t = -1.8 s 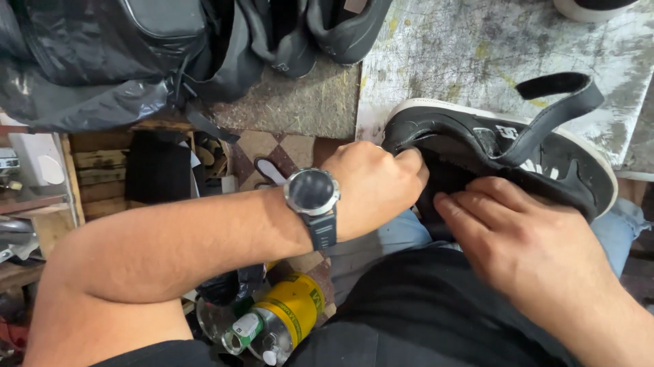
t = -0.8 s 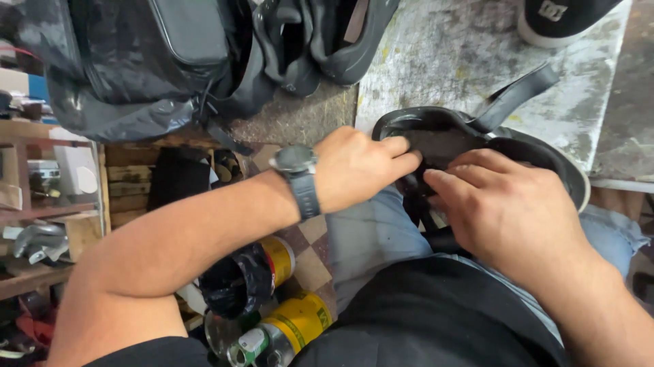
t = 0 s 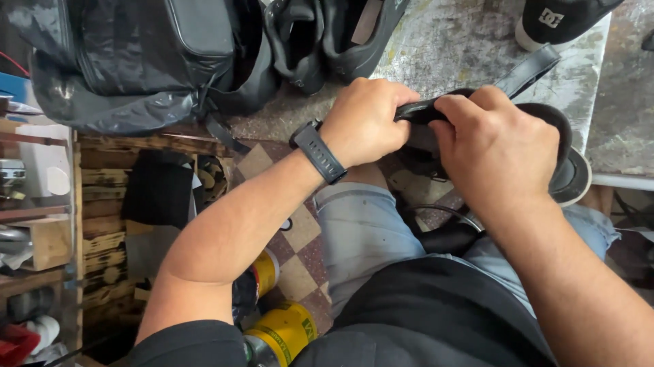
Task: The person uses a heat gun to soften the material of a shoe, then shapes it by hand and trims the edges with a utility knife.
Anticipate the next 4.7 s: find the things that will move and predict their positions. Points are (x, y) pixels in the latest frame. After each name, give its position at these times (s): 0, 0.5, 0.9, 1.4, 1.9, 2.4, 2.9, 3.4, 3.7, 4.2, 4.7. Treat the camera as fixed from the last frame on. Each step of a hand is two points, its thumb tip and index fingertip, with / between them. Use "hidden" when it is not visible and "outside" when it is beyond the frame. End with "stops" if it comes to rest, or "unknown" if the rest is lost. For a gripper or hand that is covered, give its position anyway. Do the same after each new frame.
left hand: (398, 124)/(399, 123) (406, 125)/(405, 117) (405, 125)/(398, 119) (404, 107)/(410, 107) (421, 98)/(426, 114) (428, 98)/(430, 111) (422, 101)/(427, 107) (411, 111)/(401, 113) (405, 111)/(425, 86) (385, 117)/(428, 72) (409, 107)/(415, 98)
right hand: (440, 120)/(445, 110) (442, 116)/(440, 125) (443, 124)/(457, 114) (445, 127)/(461, 116) (450, 178)/(464, 148) (457, 185)/(470, 190) (457, 185)/(457, 173) (456, 181)/(458, 173) (456, 180)/(453, 164) (453, 181)/(453, 166) (453, 179)/(450, 159)

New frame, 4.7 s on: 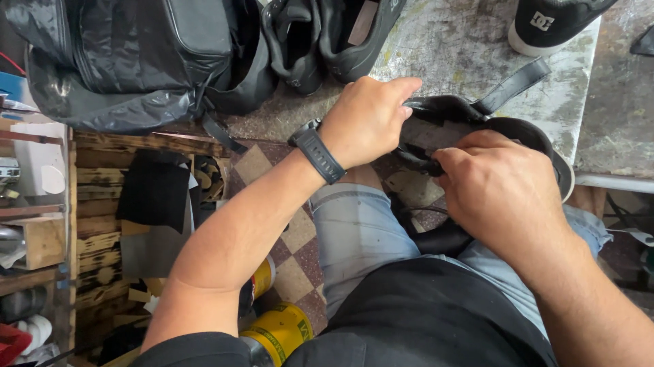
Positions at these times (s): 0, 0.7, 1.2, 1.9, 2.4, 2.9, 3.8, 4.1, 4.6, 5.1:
black sneaker with white laces: (480, 140) (479, 138) (481, 138) (478, 141) (479, 142) (477, 141) (471, 137) (474, 139) (490, 120) (460, 106)
left hand: (405, 107)/(411, 98) (413, 107)/(417, 101) (429, 103)/(423, 99) (408, 102)/(423, 104) (409, 106)/(416, 97) (387, 106)/(393, 109) (389, 188)/(404, 168) (412, 204)/(422, 189) (447, 187)/(446, 182) (453, 185)/(449, 168)
right hand: (447, 178)/(445, 158) (450, 176)/(444, 157) (454, 175)/(444, 159) (451, 175)/(456, 172) (451, 180)/(455, 174) (448, 176)/(458, 177) (462, 198)/(464, 157) (421, 223)/(444, 178) (463, 193)/(463, 188) (466, 172)/(469, 168)

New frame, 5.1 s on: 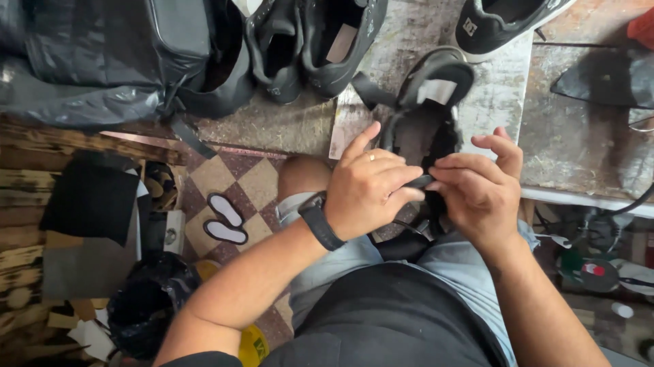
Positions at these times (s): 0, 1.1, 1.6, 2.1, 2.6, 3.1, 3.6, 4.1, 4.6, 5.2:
black sneaker with white laces: (427, 120) (423, 114) (416, 109) (413, 111) (416, 109) (422, 110) (420, 113) (412, 116) (362, 171) (383, 145)
left hand: (421, 189)/(418, 174) (407, 181)/(414, 178) (401, 175)/(416, 140) (395, 157)/(396, 157) (378, 141)/(380, 158) (403, 144)/(389, 161) (399, 176)/(397, 167) (400, 181)/(407, 158) (325, 164)/(365, 163) (341, 172)/(348, 130)
right hand: (431, 178)/(433, 174) (405, 188)/(417, 172) (408, 183)/(418, 165) (392, 177)/(409, 166) (400, 200)/(425, 190) (414, 201)/(430, 183) (433, 199)/(438, 180) (404, 201)/(426, 178) (346, 248)/(365, 225) (375, 225)/(406, 233)

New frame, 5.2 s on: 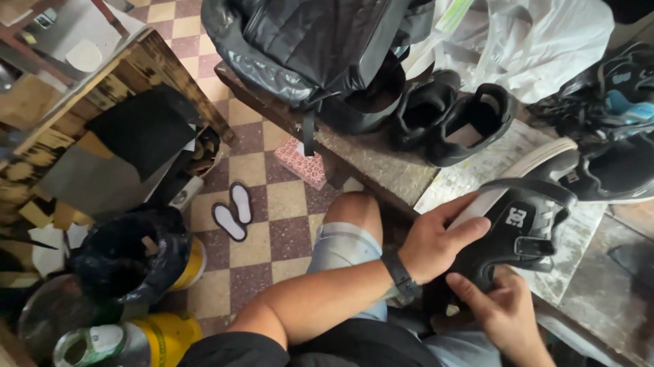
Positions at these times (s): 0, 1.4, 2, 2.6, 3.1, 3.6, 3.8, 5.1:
black sneaker with white laces: (506, 219) (508, 177) (529, 193) (525, 193) (505, 190) (526, 215) (512, 202) (526, 221)
left hand: (482, 220)/(483, 196) (444, 196)/(458, 194) (437, 187)/(466, 193) (439, 188)/(476, 205) (450, 183)/(485, 197) (471, 215)/(473, 212) (458, 212)/(472, 192) (504, 199)/(512, 197)
right hand: (452, 278)/(476, 298) (519, 299)/(544, 286) (494, 264)/(501, 275) (492, 274)/(489, 268) (473, 284)/(497, 242) (455, 303)/(467, 285) (468, 310)/(485, 273) (448, 293)/(455, 272)

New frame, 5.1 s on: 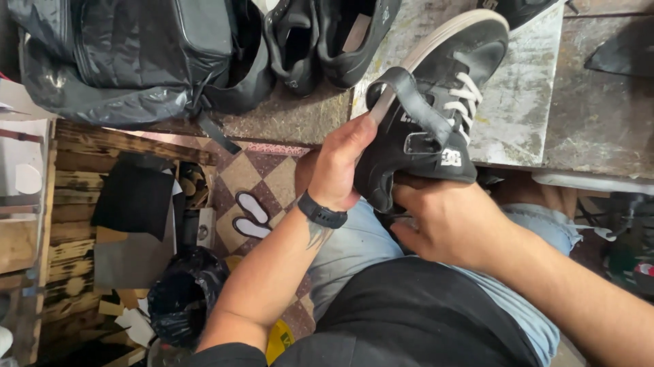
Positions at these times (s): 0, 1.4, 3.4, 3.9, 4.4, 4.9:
black sneaker with white laces: (429, 112) (436, 82) (458, 80) (443, 82) (441, 79) (437, 78)
left hand: (375, 111)/(394, 98) (458, 154)/(458, 116) (436, 126)/(438, 125) (428, 126)/(425, 131) (420, 125)/(423, 131) (416, 131)/(422, 130)
right hand: (397, 228)/(397, 202) (490, 156)/(529, 94) unknown

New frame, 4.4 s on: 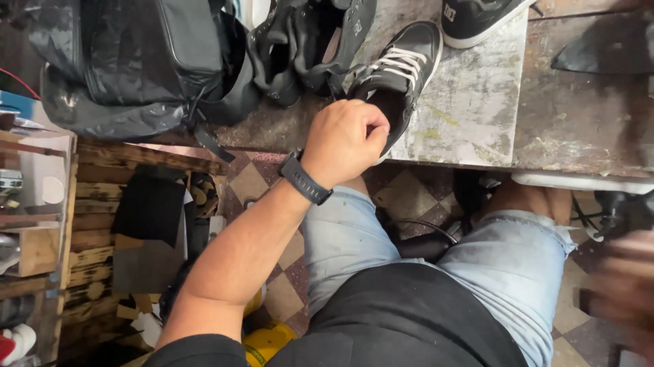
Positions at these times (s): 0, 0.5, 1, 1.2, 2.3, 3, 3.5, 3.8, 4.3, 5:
yellow utility knife: hidden (467, 176) (429, 174) (419, 167) (412, 165) (414, 173) (418, 180) (417, 180) (422, 184) (424, 185)
right hand: (568, 268)/(559, 239) (465, 184)/(460, 204) (442, 189)/(437, 158) (432, 182)/(427, 153) (425, 175)/(416, 149) (432, 173)/(413, 150) (431, 172)/(413, 149) (430, 174)/(414, 149) (432, 173)/(415, 151) (433, 168)/(410, 149)

